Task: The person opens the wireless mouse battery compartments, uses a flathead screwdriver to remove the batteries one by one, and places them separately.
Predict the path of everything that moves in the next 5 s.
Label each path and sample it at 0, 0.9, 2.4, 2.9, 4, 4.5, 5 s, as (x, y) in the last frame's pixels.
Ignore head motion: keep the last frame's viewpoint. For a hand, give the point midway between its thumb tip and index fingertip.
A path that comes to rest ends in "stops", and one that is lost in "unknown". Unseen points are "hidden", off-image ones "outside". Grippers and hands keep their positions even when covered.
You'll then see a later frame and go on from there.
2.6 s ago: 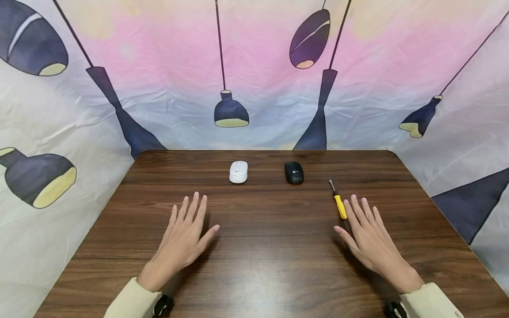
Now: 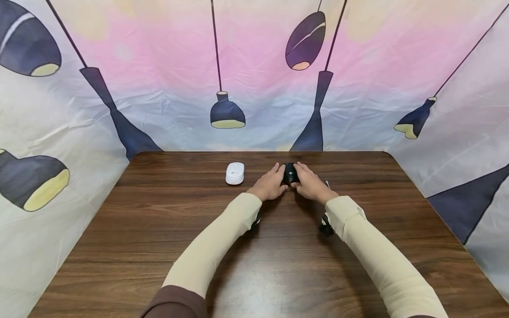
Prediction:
black wireless mouse: (290, 174) (289, 180) (280, 195) (278, 195) (274, 191) (274, 191) (274, 196)
left hand: (280, 175) (280, 182) (273, 195) (272, 196) (268, 191) (269, 185) (268, 182)
right hand: (287, 173) (284, 181) (276, 195) (274, 196) (272, 191) (272, 184) (272, 182)

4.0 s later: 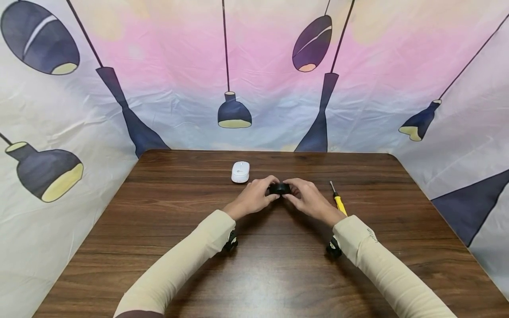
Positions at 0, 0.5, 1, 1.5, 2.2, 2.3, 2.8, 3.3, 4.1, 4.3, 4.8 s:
black wireless mouse: (279, 189) (279, 189) (279, 194) (278, 195) (278, 196) (278, 196) (277, 197) (277, 200) stops
black battery cover: hidden hidden (280, 180) (278, 182) (279, 183) (279, 183) (278, 181) (284, 171) (289, 179) stops
right hand: (277, 190) (277, 183) (277, 180) (274, 184) (275, 186) (275, 186) (274, 182) (279, 173) (284, 179) stops

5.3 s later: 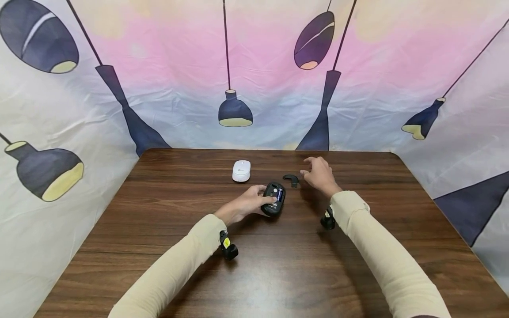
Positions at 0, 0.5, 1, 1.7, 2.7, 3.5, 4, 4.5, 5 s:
yellow-handled flathead screwdriver: (339, 198) (339, 198) (341, 201) (340, 196) (323, 175) (306, 187) (304, 188) (306, 187) (309, 189)
right hand: (297, 166) (321, 173) (335, 203) (339, 207) (325, 177) (306, 179) (301, 182) (302, 182) (309, 184)

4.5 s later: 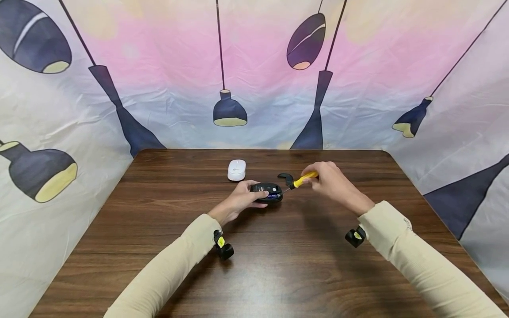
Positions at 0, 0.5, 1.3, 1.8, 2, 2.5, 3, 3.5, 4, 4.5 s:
yellow-handled flathead screwdriver: (298, 183) (301, 185) (304, 192) (304, 193) (304, 193) (304, 193) (309, 189) (321, 190) (329, 189) (329, 188)
right hand: (296, 180) (303, 182) (307, 192) (306, 194) (306, 195) (306, 197) (313, 192) (324, 198) stops

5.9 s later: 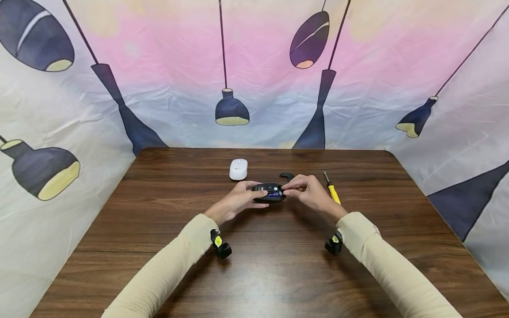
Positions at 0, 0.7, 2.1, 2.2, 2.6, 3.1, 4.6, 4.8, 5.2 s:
black wireless mouse: (269, 193) (268, 193) (268, 192) (269, 191) (271, 183) (270, 177) stops
blue battery: (274, 194) (274, 195) (273, 194) (274, 194) (283, 184) (302, 180) (310, 179) stops
left hand: (260, 190) (261, 192) (260, 190) (260, 189) (261, 179) (261, 173) (258, 179) stops
right hand: (278, 191) (275, 192) (272, 194) (273, 193) (282, 182) (299, 178) (310, 178) stops

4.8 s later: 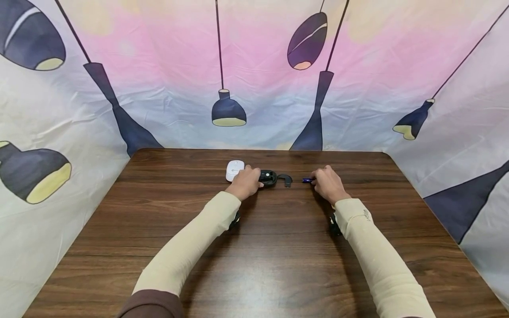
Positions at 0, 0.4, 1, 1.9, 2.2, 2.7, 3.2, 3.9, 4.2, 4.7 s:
white wireless mouse: (235, 170) (235, 170) (235, 170) (235, 171) (235, 170) (234, 174) (234, 185) (239, 198) (245, 202) (257, 205)
left hand: (255, 182) (255, 179) (247, 173) (223, 172) (225, 173) (225, 183) (226, 190) (231, 204) (237, 208) (249, 212)
right hand: (307, 180) (308, 181) (306, 179) (235, 172) (230, 173) (230, 182) (229, 191) (234, 203) (240, 206) (253, 209)

